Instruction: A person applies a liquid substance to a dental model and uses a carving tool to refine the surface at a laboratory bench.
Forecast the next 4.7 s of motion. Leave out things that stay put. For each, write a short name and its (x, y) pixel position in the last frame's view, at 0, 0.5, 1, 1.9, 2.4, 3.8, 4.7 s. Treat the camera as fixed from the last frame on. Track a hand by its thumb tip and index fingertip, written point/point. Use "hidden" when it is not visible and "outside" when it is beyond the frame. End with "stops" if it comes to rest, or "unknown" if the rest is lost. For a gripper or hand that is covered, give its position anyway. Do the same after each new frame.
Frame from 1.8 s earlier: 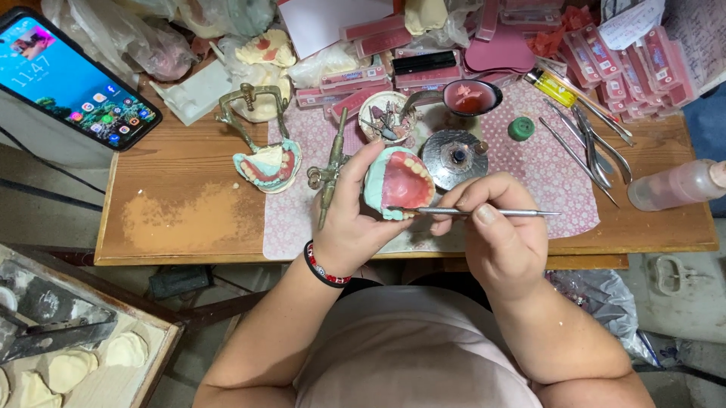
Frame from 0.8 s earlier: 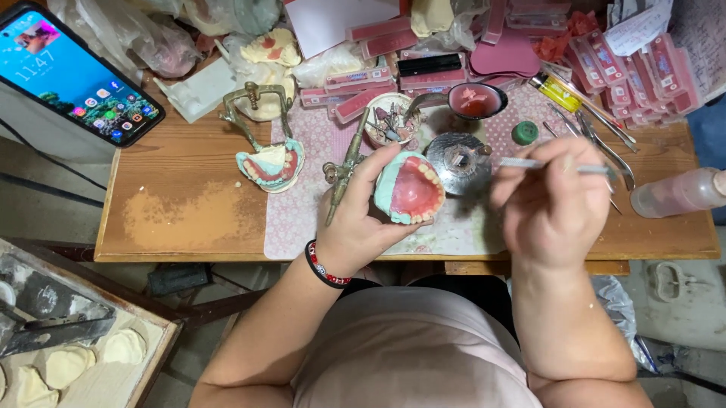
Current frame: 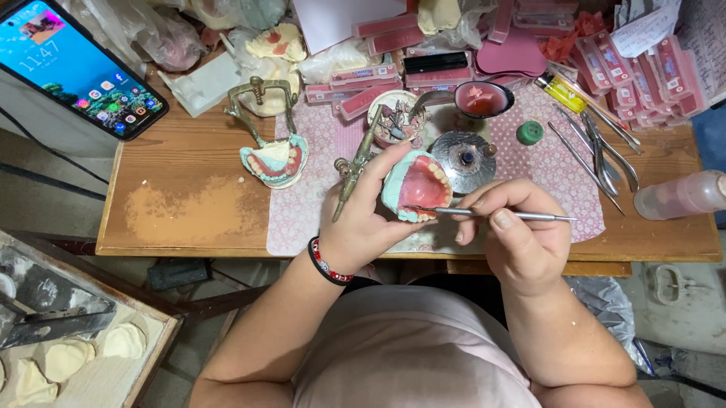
slender metal wax carving tool: (491, 213) (492, 218) (491, 215) (490, 211) (502, 213) (533, 159) (581, 119)
right hand: (497, 215)/(482, 210) (497, 219)/(481, 214) (498, 217)/(483, 209) (503, 208)/(482, 207) (516, 207)/(494, 209) (539, 146)/(523, 149) (592, 110)/(578, 108)

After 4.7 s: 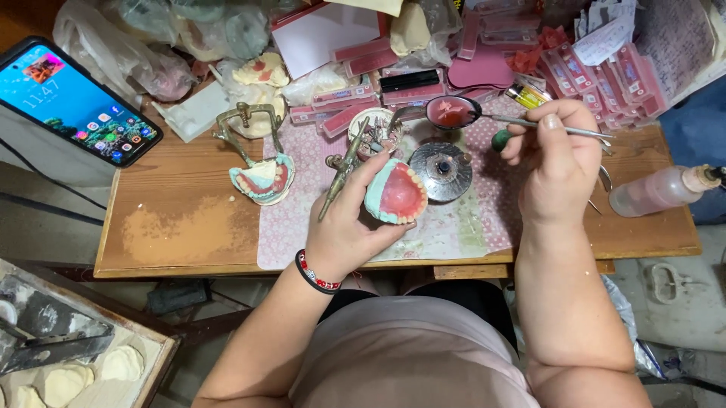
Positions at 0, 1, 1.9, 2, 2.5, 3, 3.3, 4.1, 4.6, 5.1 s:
teal upper denture model on brass articulator: (395, 192) (394, 195) (389, 187) (386, 186) (385, 193) (393, 197) (390, 196) (401, 204) (403, 212) (406, 216)
slender metal wax carving tool: (539, 125) (524, 166) (515, 166) (514, 167) (537, 143) (524, 124) (531, 132) (506, 176) (504, 192) (492, 205)
left hand: (400, 226)/(387, 155) (410, 226)/(386, 158) (410, 225)/(389, 145) (412, 224)/(388, 145) (408, 229)/(378, 165) (406, 231)/(384, 168) (404, 228)/(380, 164) (405, 230)/(395, 173) (409, 241)/(400, 178) (402, 246)/(405, 187)
right hand: (547, 116)/(536, 115) (550, 157)/(529, 161) (536, 155)/(516, 159) (537, 154)/(516, 159) (543, 132)/(529, 135) (541, 114)/(520, 117) (547, 122)/(526, 124) (533, 166)/(510, 169) (517, 186)/(499, 186) (491, 202)/(478, 201)

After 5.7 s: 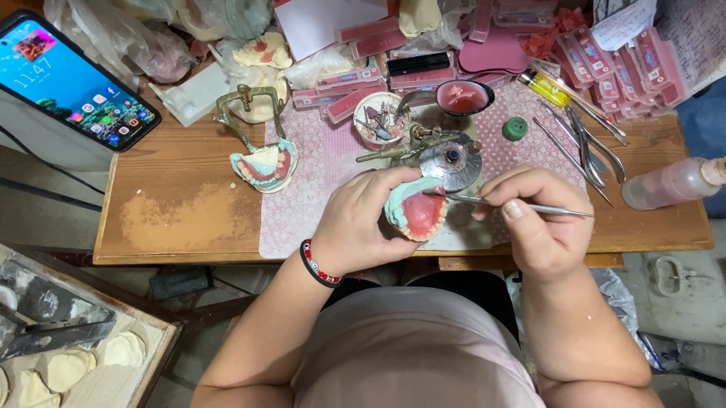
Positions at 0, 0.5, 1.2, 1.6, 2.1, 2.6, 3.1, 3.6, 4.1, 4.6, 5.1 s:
teal upper denture model on brass articulator: (415, 207) (415, 208) (412, 205) (410, 199) stops
slender metal wax carving tool: (510, 205) (516, 191) (532, 179) (520, 156) (523, 157) (536, 150) (539, 118) (540, 122) (518, 150) (473, 194) (474, 193)
left hand: (410, 239)/(418, 177) (418, 235)/(417, 174) (414, 238)/(413, 173) (422, 232)/(412, 162) (424, 232)/(414, 159) (421, 228)/(409, 157) (419, 228)/(409, 158) (420, 226)/(407, 158) (420, 227)/(404, 160) (422, 227)/(398, 163) (423, 227)/(403, 164)
right hand: (508, 204)/(493, 202) (524, 185)/(504, 190) (550, 171)/(532, 173) (530, 146)/(516, 147) (536, 148)/(516, 148) (549, 141)/(529, 141) (547, 108)/(530, 108) (554, 114)/(532, 113) (535, 141)/(514, 143) (482, 187)/(461, 185) (471, 188)/(455, 188)

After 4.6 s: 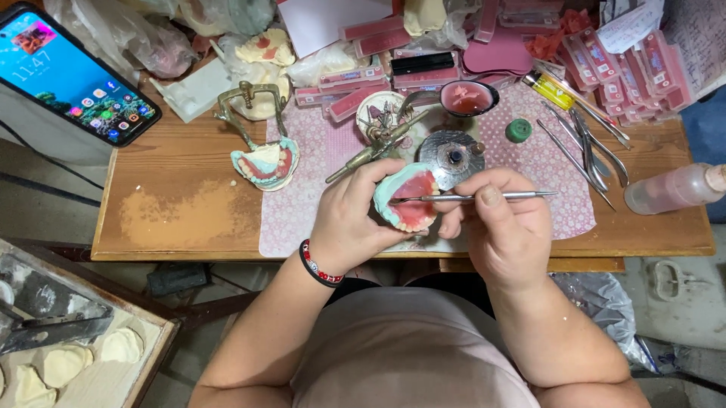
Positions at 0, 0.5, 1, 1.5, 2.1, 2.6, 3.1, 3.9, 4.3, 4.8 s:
slender metal wax carving tool: (474, 197) (475, 196) (474, 207) (465, 232) (479, 228) (477, 234) (464, 245) (534, 129) (538, 134) (518, 158)
left hand: (422, 229)/(399, 164) (423, 229)/(405, 165) (424, 228)/(412, 169) (413, 225)/(415, 168) (421, 225)/(414, 168) (427, 229)/(407, 166) (429, 228)/(405, 164) (423, 227)/(402, 163) (424, 226)/(403, 161) (424, 229)/(408, 160)
right hand: (484, 191)/(462, 188) (473, 192)/(456, 191) (455, 206)/(445, 212) (444, 227)/(435, 237) (465, 227)/(449, 230) (473, 235)/(453, 222) (459, 251)/(440, 231) (539, 118)/(521, 115) (550, 129)/(528, 121) (534, 155)/(513, 149)

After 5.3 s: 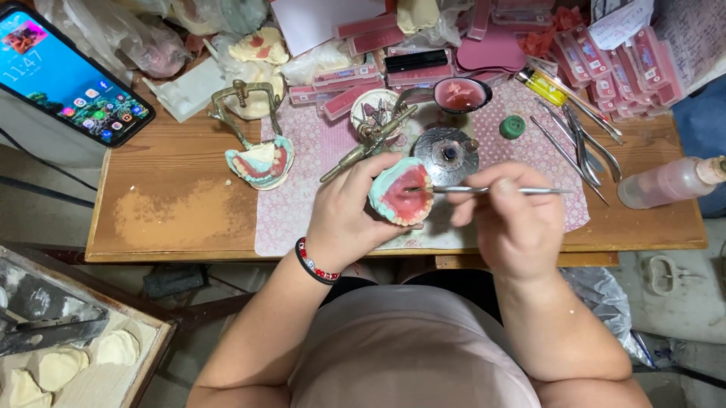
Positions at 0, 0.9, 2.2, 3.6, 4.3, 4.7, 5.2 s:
slender metal wax carving tool: (487, 190) (463, 207) (518, 179) (457, 190) (473, 181) (535, 120) (530, 120)
left hand: (415, 224)/(398, 156) (415, 229)/(396, 157) (413, 222)/(384, 152) (417, 231)/(399, 150) (416, 230)/(398, 149) (418, 231)/(400, 155) (416, 231)/(401, 149)
right hand: (499, 185)/(473, 181) (460, 203)/(443, 198) (520, 171)/(499, 169) (449, 183)/(437, 184) (465, 171)/(452, 172) (543, 108)/(528, 112) (545, 113)/(527, 111)

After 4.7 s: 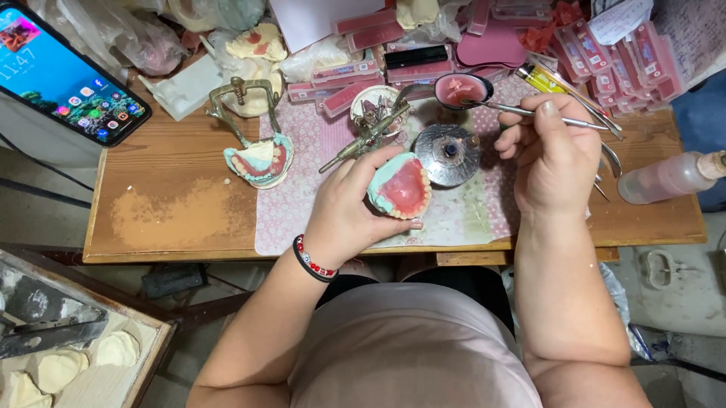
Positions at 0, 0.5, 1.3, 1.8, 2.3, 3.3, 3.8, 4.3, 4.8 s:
slender metal wax carving tool: (535, 114) (530, 115) (522, 141) (474, 175) (472, 186) (471, 204) (478, 201) (545, 130) (537, 132)
right hand: (544, 103)/(529, 106) (546, 108)/(527, 106) (536, 135)/(518, 134) (484, 169)/(469, 167) (466, 181)/(455, 176) (467, 200)/(456, 198) (472, 198)/(462, 195) (547, 125)/(542, 116) (538, 128)/(538, 123)

